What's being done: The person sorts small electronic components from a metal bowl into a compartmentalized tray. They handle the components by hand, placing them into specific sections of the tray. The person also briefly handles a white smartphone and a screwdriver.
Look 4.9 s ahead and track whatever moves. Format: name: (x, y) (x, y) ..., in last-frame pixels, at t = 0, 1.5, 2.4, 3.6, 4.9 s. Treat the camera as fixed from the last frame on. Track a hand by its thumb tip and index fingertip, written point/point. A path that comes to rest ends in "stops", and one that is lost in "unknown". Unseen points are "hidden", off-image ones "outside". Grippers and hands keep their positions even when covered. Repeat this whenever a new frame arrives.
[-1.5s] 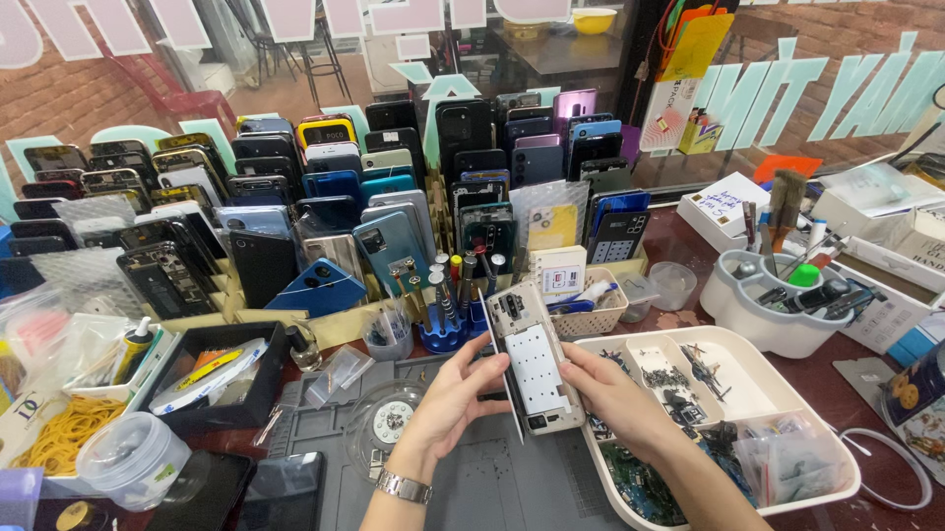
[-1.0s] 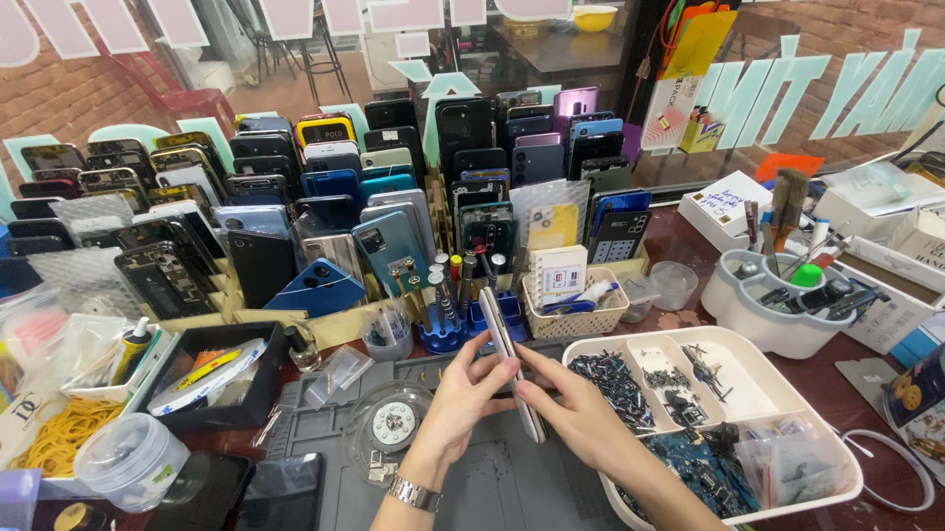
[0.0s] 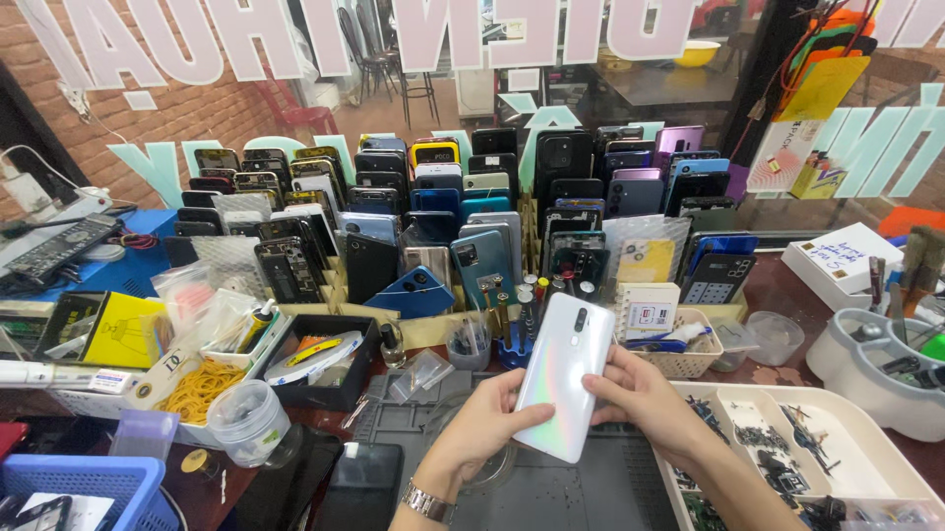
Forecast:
white smartphone: (563, 376) (487, 257) (461, 279) stops
round metal disc holding screws: (464, 434) (464, 434) (464, 434) (566, 473) (753, 428)
left hand: (550, 407)/(554, 384) (470, 279)/(460, 268) (441, 350)/(439, 350) (547, 453)/(551, 436) (737, 419)/(746, 412)
right hand: (587, 377)/(576, 353) (503, 260)/(513, 235) (510, 391)/(518, 392) (577, 519)/(590, 461) (755, 460)/(773, 398)

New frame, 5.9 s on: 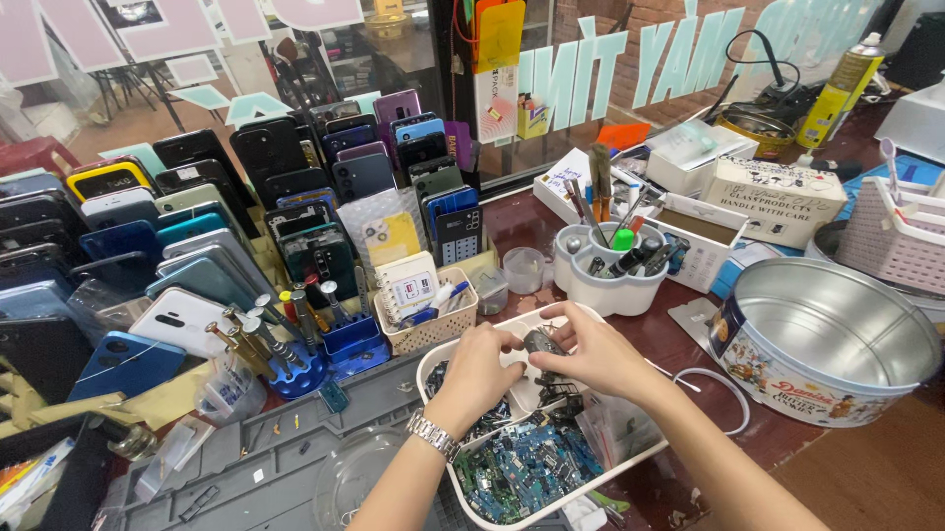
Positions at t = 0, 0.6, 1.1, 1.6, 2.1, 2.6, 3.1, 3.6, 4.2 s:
round metal disc holding screws: (540, 345) (542, 344) (544, 343) (528, 352) (531, 361) stops
clear round plastic dish: (359, 484) (359, 484) (359, 484) (359, 484) (359, 484) (359, 484) (359, 484) (359, 484) (349, 529)
left hand: (520, 369)/(517, 349) (521, 345)/(522, 334) (530, 359)/(526, 334) (522, 342)/(517, 324) (529, 368)/(529, 338) (509, 343)/(516, 331) (428, 364)/(428, 343) (460, 363)/(461, 345) (334, 452)/(339, 440)
right hand: (534, 364)/(546, 313) (539, 322)/(537, 310) (551, 319)/(538, 326) (537, 328)/(526, 325) (556, 348)/(537, 334) (533, 337)/(532, 327) (525, 330)/(524, 329) (520, 351)/(517, 339) (369, 530)/(357, 504)

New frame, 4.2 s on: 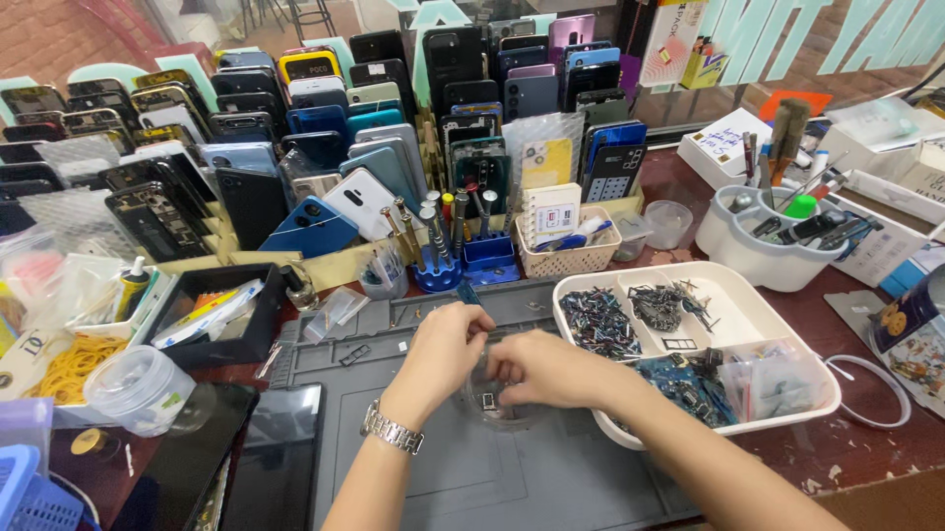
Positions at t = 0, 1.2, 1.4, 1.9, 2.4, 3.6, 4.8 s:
clear round plastic dish: (501, 395) (489, 337) (496, 312) (503, 295) (493, 297) stops
left hand: (484, 335)/(487, 327) (447, 313)/(450, 303) (457, 294)/(455, 286) (479, 275)/(468, 267) (668, 278)/(667, 272) (732, 258)/(722, 254) (559, 256)/(551, 239)
right hand: (506, 406)/(496, 384) (537, 299)/(539, 284) (539, 307)/(536, 295) (542, 302)/(542, 287) (667, 290)/(670, 286) (796, 256)/(831, 224) (588, 257)/(592, 225)

